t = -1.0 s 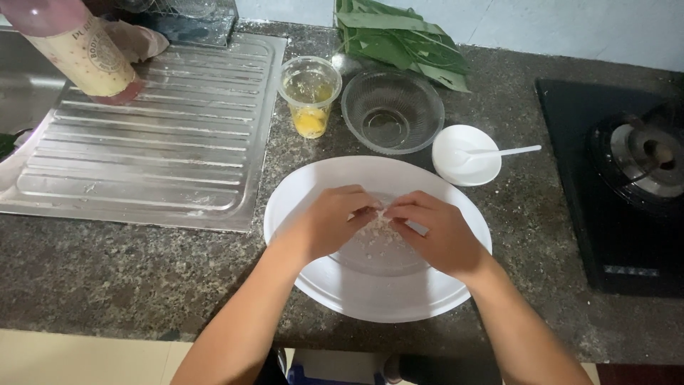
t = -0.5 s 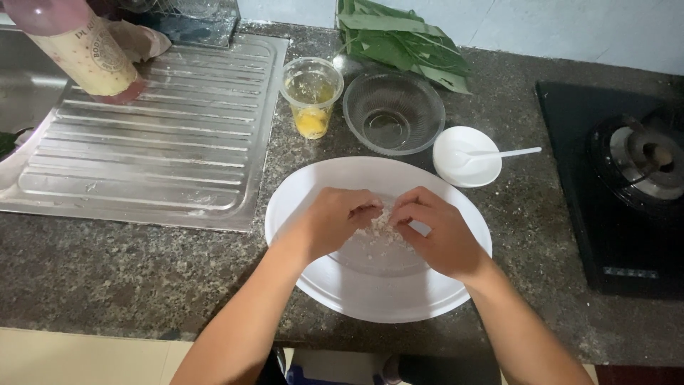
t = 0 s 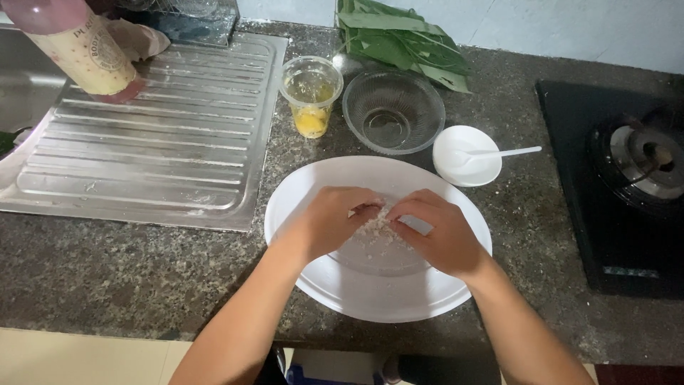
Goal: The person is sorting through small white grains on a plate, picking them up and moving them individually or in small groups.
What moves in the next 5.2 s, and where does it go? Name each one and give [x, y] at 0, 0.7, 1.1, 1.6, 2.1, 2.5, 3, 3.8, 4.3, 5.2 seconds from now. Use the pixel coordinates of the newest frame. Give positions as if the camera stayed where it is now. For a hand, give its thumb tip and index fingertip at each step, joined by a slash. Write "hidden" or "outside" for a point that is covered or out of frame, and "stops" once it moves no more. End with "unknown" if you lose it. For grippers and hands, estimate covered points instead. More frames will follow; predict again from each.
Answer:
left hand: [376, 211]/[381, 206] [374, 211]/[381, 206] [376, 216]/[382, 213] [372, 211]/[376, 207] [370, 206]/[368, 210] [375, 205]/[377, 204] [372, 207]/[377, 207] [365, 230]/[370, 214] [365, 216]/[371, 216] [374, 211]/[380, 209]
right hand: [394, 223]/[389, 218] [397, 225]/[387, 213] [396, 224]/[387, 214] [393, 216]/[389, 211] [381, 237]/[376, 230] [386, 232]/[384, 229] [394, 222]/[389, 217] [392, 227]/[395, 226] [409, 243]/[412, 237] [409, 223]/[402, 222]

